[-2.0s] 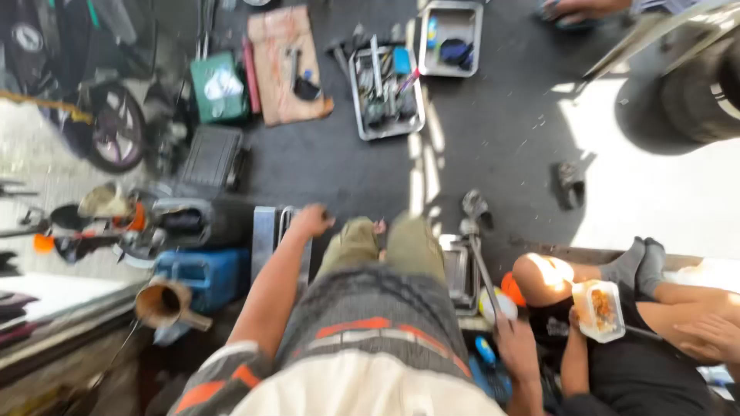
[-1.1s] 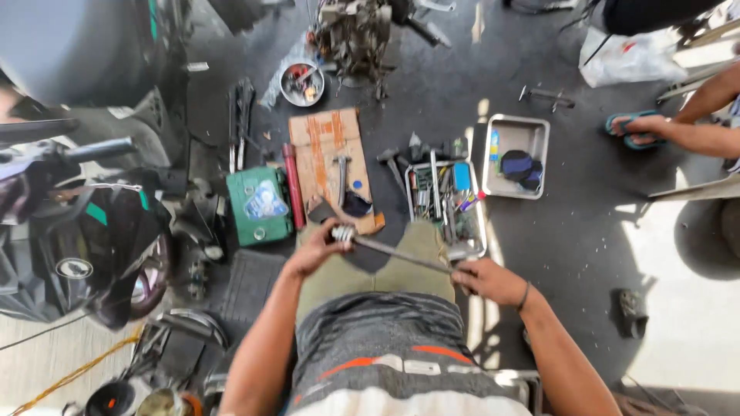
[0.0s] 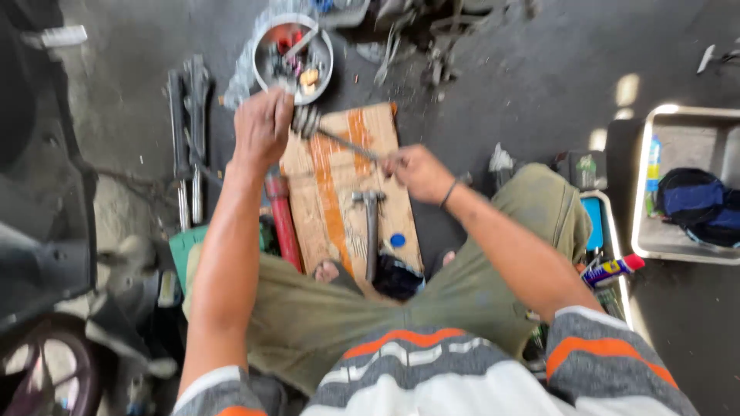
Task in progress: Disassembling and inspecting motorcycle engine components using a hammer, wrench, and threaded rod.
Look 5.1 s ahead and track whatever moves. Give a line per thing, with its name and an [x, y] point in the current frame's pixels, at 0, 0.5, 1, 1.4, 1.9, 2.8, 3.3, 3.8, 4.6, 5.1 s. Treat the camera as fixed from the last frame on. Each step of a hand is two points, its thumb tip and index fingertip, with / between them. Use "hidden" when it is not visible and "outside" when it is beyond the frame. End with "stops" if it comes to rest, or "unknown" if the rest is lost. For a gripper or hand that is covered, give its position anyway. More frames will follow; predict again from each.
long threaded steel rod: [353, 147] [351, 143] [346, 153] [369, 154] [406, 119] [378, 142] [378, 144] [373, 148] [381, 141] [380, 142]
stack of thick metal washers: [305, 121] [310, 126] [307, 125] [295, 130] [405, 196] [441, 179] [460, 170] [456, 171] [461, 168] [462, 172]
left hand: [288, 96]/[282, 114] [292, 102]/[282, 121] [288, 95]/[279, 108] [291, 110]/[296, 120] [340, 123]/[337, 116] [335, 131]/[336, 109] [323, 117]/[317, 128] [319, 115]/[321, 113] [332, 128]/[335, 106] [323, 128]/[329, 110]
right hand: [386, 163]/[387, 176] [375, 163]/[388, 160] [362, 163]/[376, 186] [398, 157]/[367, 158] [399, 131]/[386, 134] [377, 154]/[376, 146] [379, 156]/[376, 146] [370, 157]/[367, 146] [379, 150]/[376, 143] [380, 151]/[380, 146]

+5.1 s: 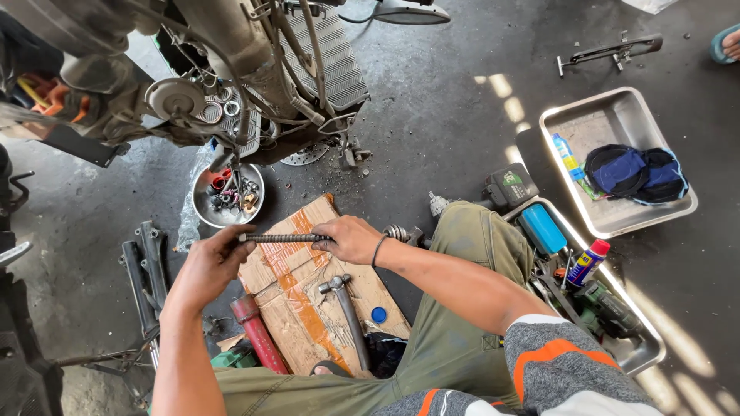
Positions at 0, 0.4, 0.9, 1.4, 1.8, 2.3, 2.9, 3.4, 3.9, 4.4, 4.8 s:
long threaded steel rod: [310, 238] [312, 239] [313, 242] [311, 246] [309, 245] [313, 246] [318, 229] [302, 267] [290, 281] [277, 287] [283, 319]
stack of thick metal washers: [395, 235] [398, 234] [395, 235] [395, 239] [394, 239] [396, 240] [336, 257] [313, 292] [300, 315] [285, 333] [307, 364]
small steel hex nut: [243, 238] [242, 241] [240, 245] [240, 250] [238, 247] [242, 247] hidden hidden outside outside outside
left hand: [250, 248]/[252, 230] [251, 256]/[253, 231] [250, 245]/[247, 245] [248, 255]/[250, 243] [248, 256]/[247, 240] [246, 242]/[241, 256] [197, 272]/[202, 268] outside outside outside [326, 377]/[295, 339]
right hand: [314, 246]/[315, 241] [316, 246]/[318, 242] [313, 248]/[315, 244] [316, 255]/[313, 248] [315, 254]/[313, 247] [316, 254]/[315, 247] [317, 245]/[313, 238] [301, 282]/[299, 279] [290, 298]/[289, 296] [275, 307]/[275, 306] [273, 315]/[270, 310]

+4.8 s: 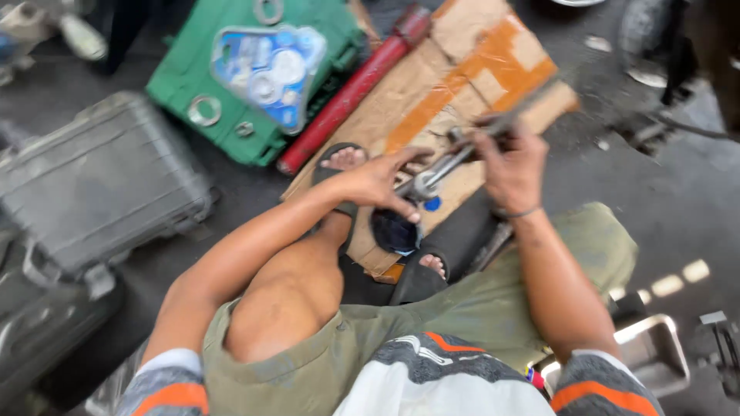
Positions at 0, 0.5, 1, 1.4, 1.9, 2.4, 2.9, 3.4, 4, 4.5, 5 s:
long threaded steel rod: [476, 144] [544, 162] [655, 184] outside outside outside outside outside outside [680, 322] [456, 182]
stack of thick metal washers: [421, 188] [430, 212] [460, 211] [485, 210] [555, 195] [549, 211] [543, 236] [525, 254] [541, 236] [463, 210] [315, 83]
left hand: [418, 220]/[432, 152] [406, 228]/[426, 201] [456, 239]/[456, 201] [474, 213]/[471, 187] [542, 222]/[590, 177] [565, 256]/[617, 202] [551, 290]/[613, 233] [556, 294]/[601, 260] [540, 279]/[572, 232] [469, 257]/[502, 191] [342, 148]/[338, 70]
right hand: [480, 129]/[485, 121] [436, 178]/[447, 169] [471, 173]/[478, 148] [498, 166]/[498, 142] [581, 224]/[540, 186] [543, 227]/[537, 177] [543, 232]/[566, 165] [526, 251]/[544, 190] [549, 271]/[579, 208] [512, 302]/[491, 272] [455, 216]/[450, 217]

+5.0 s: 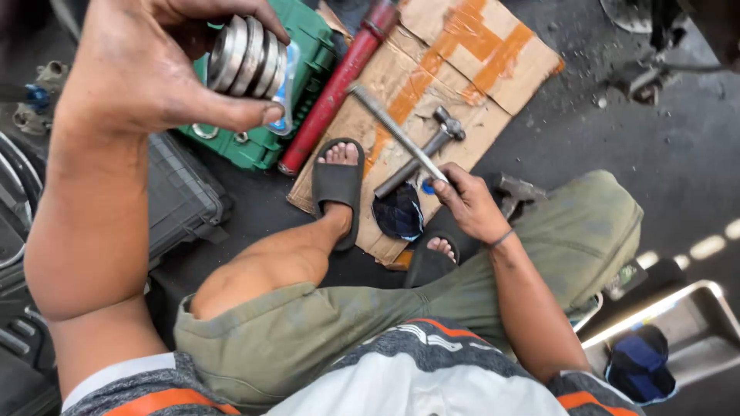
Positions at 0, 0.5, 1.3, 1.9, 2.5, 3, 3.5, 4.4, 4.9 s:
long threaded steel rod: [401, 136] [384, 137] [305, 41] [178, 88] [182, 96] [169, 99] [222, 54] stops
stack of thick metal washers: [246, 58] [314, 155] [309, 156] [287, 173] [249, 176] [254, 169] [421, 133] [567, 178] [570, 177]
left hand: [284, 115]/[266, 44] [331, 174]/[328, 144] [327, 169]/[327, 153] [308, 174]/[305, 172] [268, 176]/[264, 172] [265, 180]/[260, 150] [360, 160]/[369, 123] [530, 181]/[596, 149] [564, 183]/[641, 145]
right hand: [435, 182]/[433, 185] [418, 179]/[423, 179] [397, 97]/[400, 84] [255, 122]/[252, 107] [251, 125]/[251, 116] [266, 126]/[269, 127] [420, 142]/[405, 112] [617, 183]/[577, 138] [584, 192]/[561, 156]

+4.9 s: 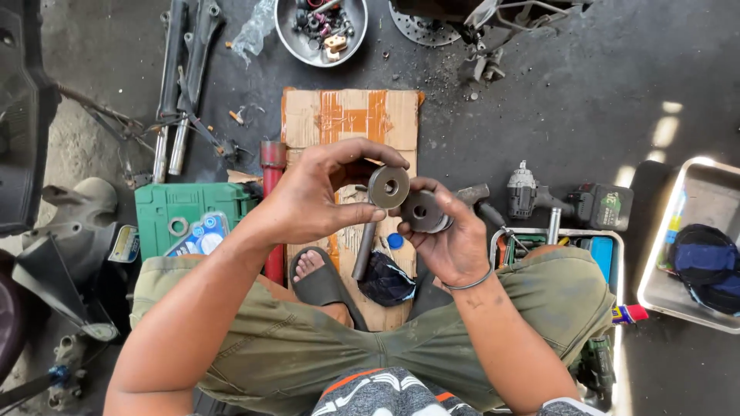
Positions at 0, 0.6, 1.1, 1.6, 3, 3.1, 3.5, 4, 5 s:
stack of thick metal washers: [407, 200] [403, 210] [403, 209] [399, 192] [389, 180] [391, 181] [391, 186] [392, 202] [401, 201]
left hand: [382, 217]/[403, 162] [392, 230]/[408, 189] [380, 227]/[402, 190] [370, 199]/[383, 162] [348, 189]/[388, 145] [354, 193]/[391, 149] [363, 207]/[399, 163] [367, 218]/[399, 186] [356, 205]/[403, 175]
right hand: [442, 196]/[411, 181] [432, 215]/[410, 200] [431, 224]/[407, 200] [439, 190]/[394, 185] [454, 168]/[397, 141] [460, 167]/[393, 141] [457, 171]/[390, 139] [445, 181]/[380, 162] [376, 216]/[384, 186]

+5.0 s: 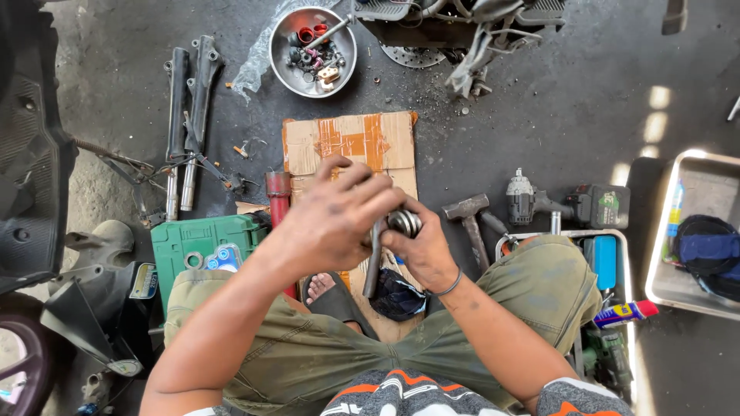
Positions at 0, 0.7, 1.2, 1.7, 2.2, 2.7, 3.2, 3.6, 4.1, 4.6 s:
stack of thick metal washers: [401, 222] [397, 216] [409, 212] [424, 200] [402, 210] [400, 239] [412, 247] [416, 251] stops
steel bearing race ring: hidden outside outside [349, 75] [356, 195] [376, 236] [386, 244] [392, 249] [391, 251] [383, 249]
left hand: [360, 230]/[400, 201] outside outside [345, 110]/[343, 57] [334, 218]/[352, 184] [364, 260]/[390, 214] [376, 262]/[399, 227] [379, 265]/[401, 232] [382, 269]/[401, 234] [380, 269]/[393, 227]
right hand: [379, 237]/[384, 206] [397, 225]/[377, 202] [407, 225]/[391, 195] [422, 208]/[406, 184] [385, 220]/[391, 194] [374, 252]/[381, 209] [383, 259]/[388, 216] [384, 269]/[390, 220] [382, 273]/[396, 226] [387, 269]/[400, 222]

